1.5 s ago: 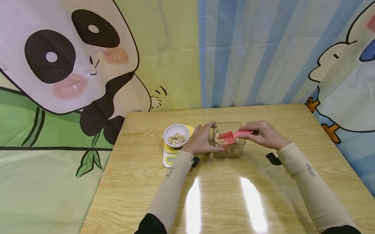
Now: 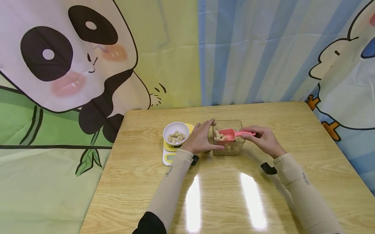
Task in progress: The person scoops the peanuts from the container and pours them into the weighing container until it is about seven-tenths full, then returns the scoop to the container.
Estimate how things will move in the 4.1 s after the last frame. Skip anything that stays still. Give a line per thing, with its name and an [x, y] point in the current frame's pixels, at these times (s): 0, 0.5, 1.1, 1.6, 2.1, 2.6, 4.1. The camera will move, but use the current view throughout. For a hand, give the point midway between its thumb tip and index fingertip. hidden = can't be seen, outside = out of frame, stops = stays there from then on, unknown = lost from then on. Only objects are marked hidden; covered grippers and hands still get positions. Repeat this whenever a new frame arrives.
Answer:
red plastic scoop: [231, 135] [236, 132] [237, 132] [237, 132] [237, 130] [229, 120] [187, 127]
scoopful of peanuts: [220, 135] [222, 131] [223, 131] [223, 131] [223, 129] [216, 119] [177, 136]
left hand: [220, 133] [219, 133] [211, 127] [182, 126] [174, 133] stops
right hand: [241, 134] [247, 132] [249, 133] [248, 132] [248, 130] [240, 121] [193, 127]

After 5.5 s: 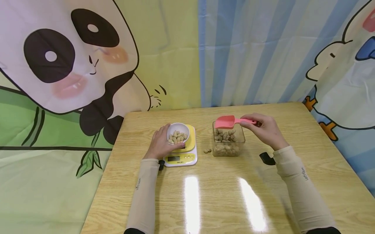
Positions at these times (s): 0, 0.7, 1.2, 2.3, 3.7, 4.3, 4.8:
red plastic scoop: [230, 122] [237, 131] [235, 132] [234, 133] [228, 133] stops
left hand: [175, 134] [175, 135] [175, 135] [197, 128] [219, 134] stops
right hand: [241, 122] [245, 129] [241, 130] [239, 130] [233, 131] [230, 132] [233, 131]

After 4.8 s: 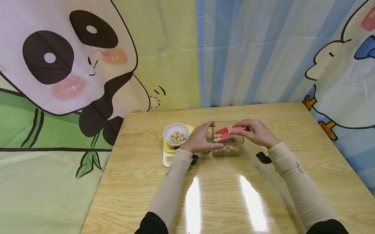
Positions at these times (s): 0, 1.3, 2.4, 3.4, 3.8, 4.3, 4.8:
red plastic scoop: [226, 133] [223, 134] [228, 131] [229, 131] [229, 127] [216, 120] [193, 121]
scoopful of peanuts: [217, 136] [217, 137] [218, 132] [218, 131] [219, 127] [205, 121] [185, 123]
left hand: [219, 133] [218, 133] [197, 125] [174, 136] stops
right hand: [232, 131] [230, 131] [239, 129] [240, 129] [241, 125] [228, 118] [203, 118]

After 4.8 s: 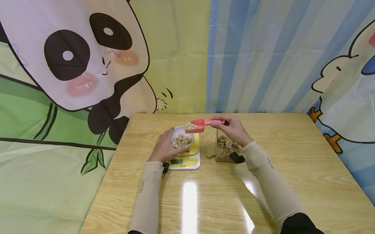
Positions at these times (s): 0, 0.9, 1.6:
red plastic scoop: [200, 125] [195, 130] [221, 128]
scoopful of peanuts: [191, 126] [183, 138] [183, 138]
right hand: [210, 122] [201, 127] [231, 126]

